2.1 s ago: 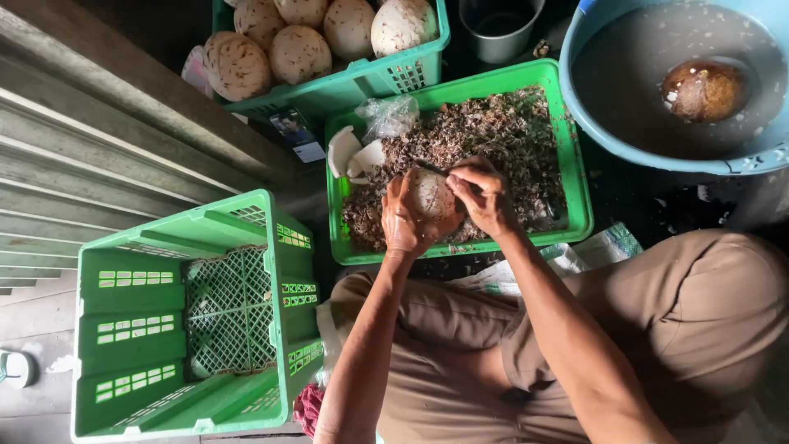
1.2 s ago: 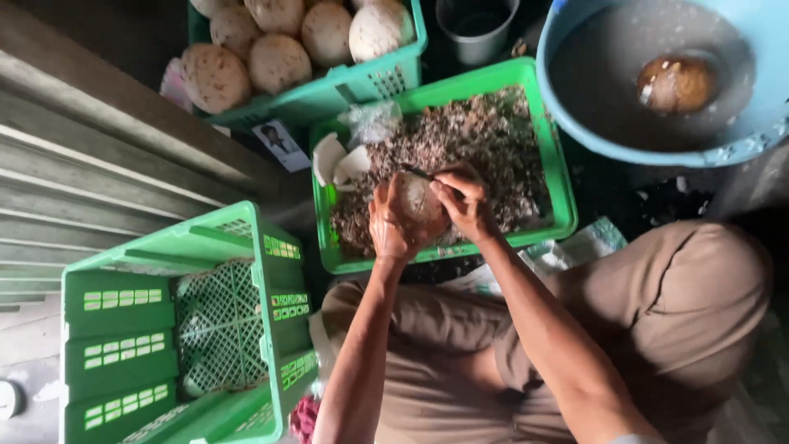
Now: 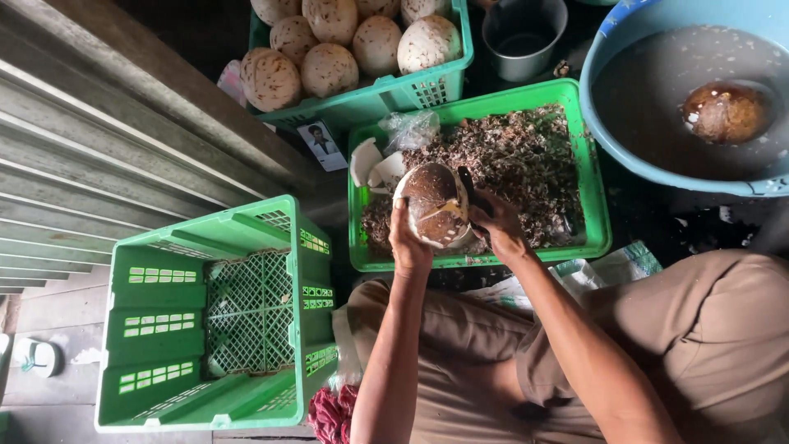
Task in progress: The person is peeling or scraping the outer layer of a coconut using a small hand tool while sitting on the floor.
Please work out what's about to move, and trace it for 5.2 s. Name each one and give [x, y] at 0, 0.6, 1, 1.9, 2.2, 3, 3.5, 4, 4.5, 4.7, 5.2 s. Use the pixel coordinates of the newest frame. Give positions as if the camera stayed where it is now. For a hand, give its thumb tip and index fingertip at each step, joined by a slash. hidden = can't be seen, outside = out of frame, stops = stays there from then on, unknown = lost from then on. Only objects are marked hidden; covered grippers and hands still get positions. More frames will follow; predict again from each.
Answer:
partly peeled coconut: [433, 205] [432, 207] [436, 216] [440, 211] [437, 212] [447, 207] [446, 211] [449, 210] [442, 212] stops
small metal peeler: [467, 185] [478, 203] [472, 194] [452, 194] [411, 210] [440, 168] [447, 177] [480, 177] [503, 187] [515, 195] [526, 198]
left hand: [401, 193]/[411, 177] [457, 219]/[407, 183] [458, 239]/[417, 185] [471, 226]/[425, 178] [464, 215]/[426, 180] [477, 221]/[427, 180] [477, 226]/[429, 184] [473, 226]/[424, 182] [467, 229]/[417, 184] stops
right hand: [464, 206]/[464, 191] [451, 220]/[461, 188] [472, 204]/[472, 193] [454, 204]/[452, 200] [432, 209]/[430, 206] [454, 177]/[453, 176] [454, 189]/[452, 186] [475, 182]/[487, 176] [505, 202]/[503, 201] [516, 209]/[513, 206] [525, 207]/[520, 199]

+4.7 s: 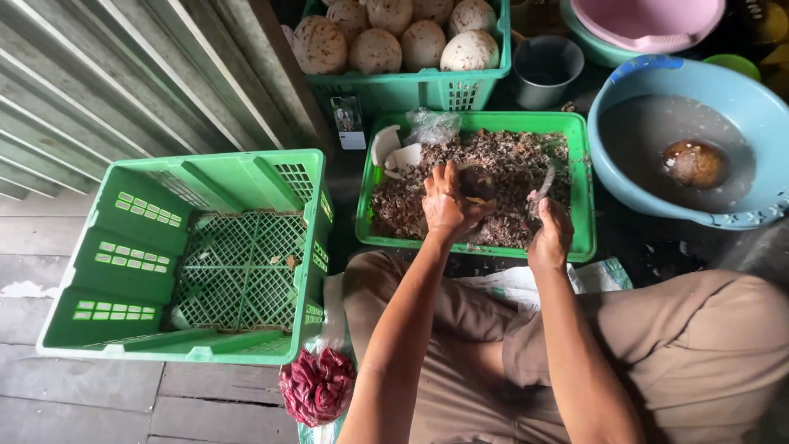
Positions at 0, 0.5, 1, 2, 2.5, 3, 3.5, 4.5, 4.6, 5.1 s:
small metal peeler: [545, 187] [560, 187] [550, 174] [518, 175] [438, 176] [446, 159] [450, 156] [474, 150] [480, 147] [434, 167]
left hand: [494, 212]/[454, 162] [497, 212]/[452, 164] [494, 208]/[452, 160] [493, 201]/[440, 164] [484, 193]/[442, 166] [486, 195]/[445, 167] [491, 199]/[446, 169] [497, 201]/[448, 166] [494, 201]/[445, 165] [490, 201]/[445, 165]
right hand: [545, 199]/[540, 198] [558, 194]/[553, 189] [553, 181]/[549, 180] [517, 186]/[516, 183] [453, 176]/[454, 176] [460, 165]/[460, 166] [467, 158]/[464, 158] [484, 158]/[486, 156] [484, 154]/[488, 153] [464, 160]/[467, 156]

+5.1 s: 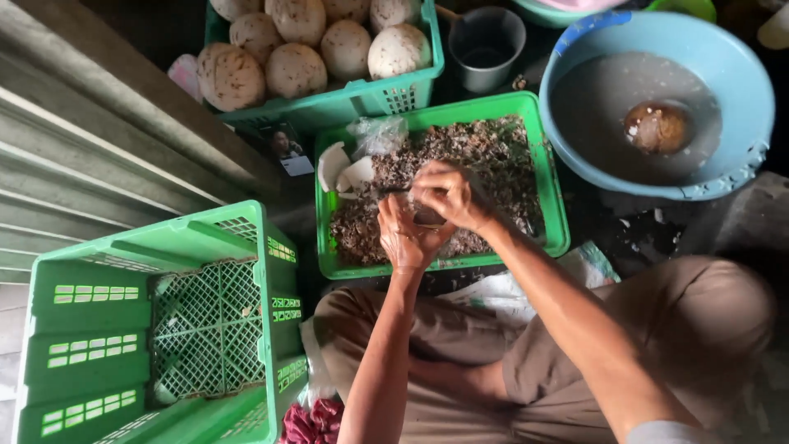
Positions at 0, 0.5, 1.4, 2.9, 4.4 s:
partly peeled coconut: [425, 212] [435, 199] [446, 198] [449, 202] [451, 203]
small metal peeler: [394, 190] [486, 186] [449, 166] [456, 174] [480, 172]
left hand: [460, 220]/[405, 188] [463, 214]/[414, 165] [459, 218]/[436, 166] [466, 223]/[437, 170] [459, 227]/[449, 166]
right hand: [425, 178]/[428, 171] [481, 186]/[482, 185] [462, 172]/[460, 163] [462, 183]/[461, 181] [476, 175]/[477, 174]

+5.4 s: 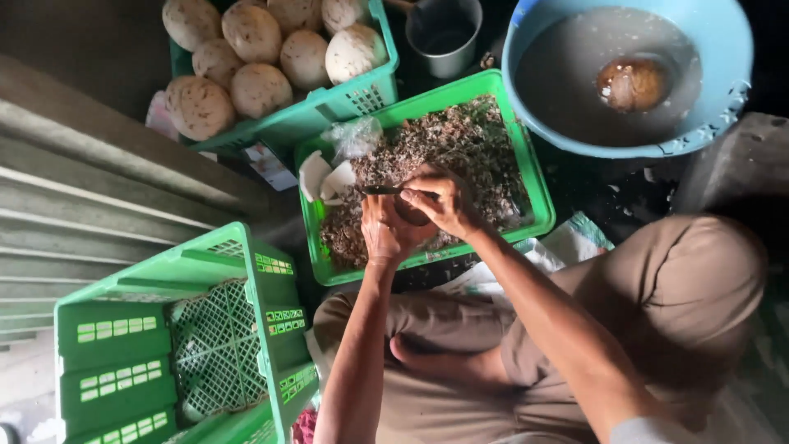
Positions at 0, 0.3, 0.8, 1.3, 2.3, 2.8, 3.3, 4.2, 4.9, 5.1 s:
partly peeled coconut: [411, 211] [414, 210] [413, 211] [422, 207] [397, 219] [396, 221] stops
small metal peeler: [382, 190] [409, 175] [424, 180] [429, 168] [459, 164] [439, 180] [439, 207] [439, 214] [371, 198] [368, 196]
left hand: [432, 222]/[397, 190] [441, 227]/[395, 181] [440, 229]/[393, 182] [450, 226]/[411, 186] [432, 240]/[360, 200] [420, 243]/[364, 195] [424, 251]/[367, 197] [424, 248]/[373, 192] [426, 243]/[370, 193] [423, 240]/[371, 194]
right hand: [401, 193]/[402, 191] [420, 183]/[420, 183] [441, 190]/[441, 179] [436, 178]/[437, 173] [465, 175]/[464, 173] [446, 189]/[444, 187] [442, 212]/[440, 208] [440, 216]/[435, 215] [388, 201]/[387, 200] [386, 197]/[388, 195]

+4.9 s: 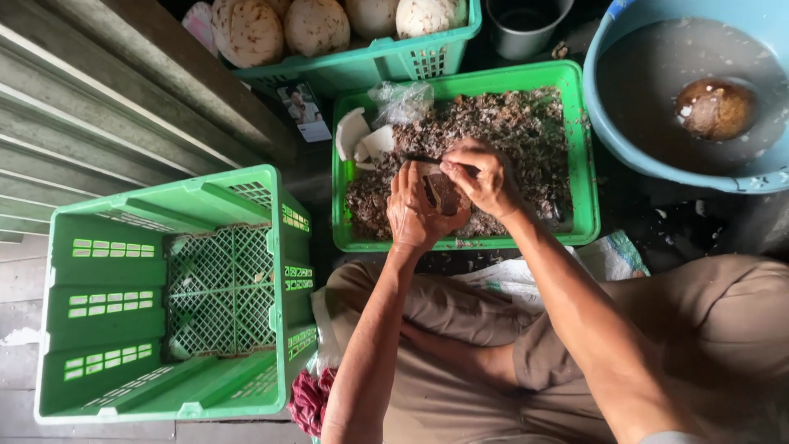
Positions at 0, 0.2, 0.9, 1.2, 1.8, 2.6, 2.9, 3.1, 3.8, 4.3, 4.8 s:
small metal peeler: [425, 159] [422, 157] [406, 184] [430, 152] [425, 164] [442, 157] [412, 162] [414, 165] [444, 151] [493, 149] [487, 149]
right hand: [443, 166]/[441, 165] [440, 161]/[442, 159] [432, 181]/[432, 180] [441, 158]/[441, 160] [433, 169]/[432, 167] [446, 162]/[451, 155] [429, 167]/[430, 165] [433, 169]/[433, 169] [455, 162]/[455, 160] [499, 165]/[496, 163] [495, 164]/[491, 167]

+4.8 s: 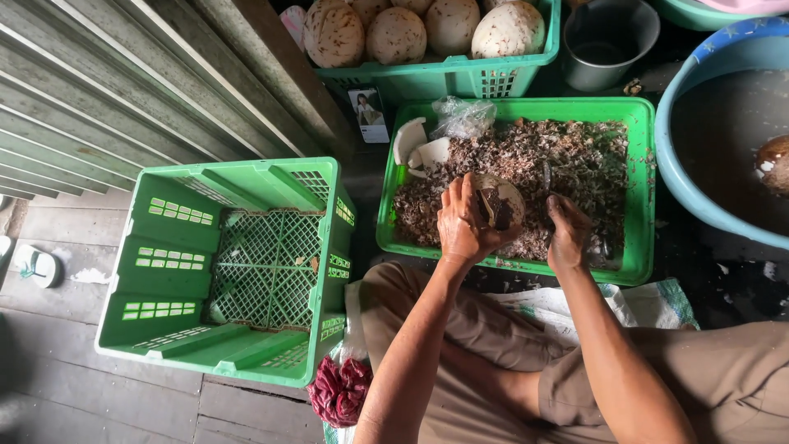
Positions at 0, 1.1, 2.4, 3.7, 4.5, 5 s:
small metal peeler: [547, 180] [548, 181] [551, 184] [467, 199] [461, 208] [469, 195]
left hand: [514, 235]/[472, 174] [512, 236]/[470, 175] [511, 242]/[474, 159] [525, 234]/[487, 176] [516, 217]/[485, 174] [520, 223]/[485, 173]
right hand: [553, 196]/[549, 198] [552, 198]/[548, 199] [554, 202]/[553, 198] [493, 199]/[491, 196] [485, 206]/[485, 206] [491, 201]/[491, 201]

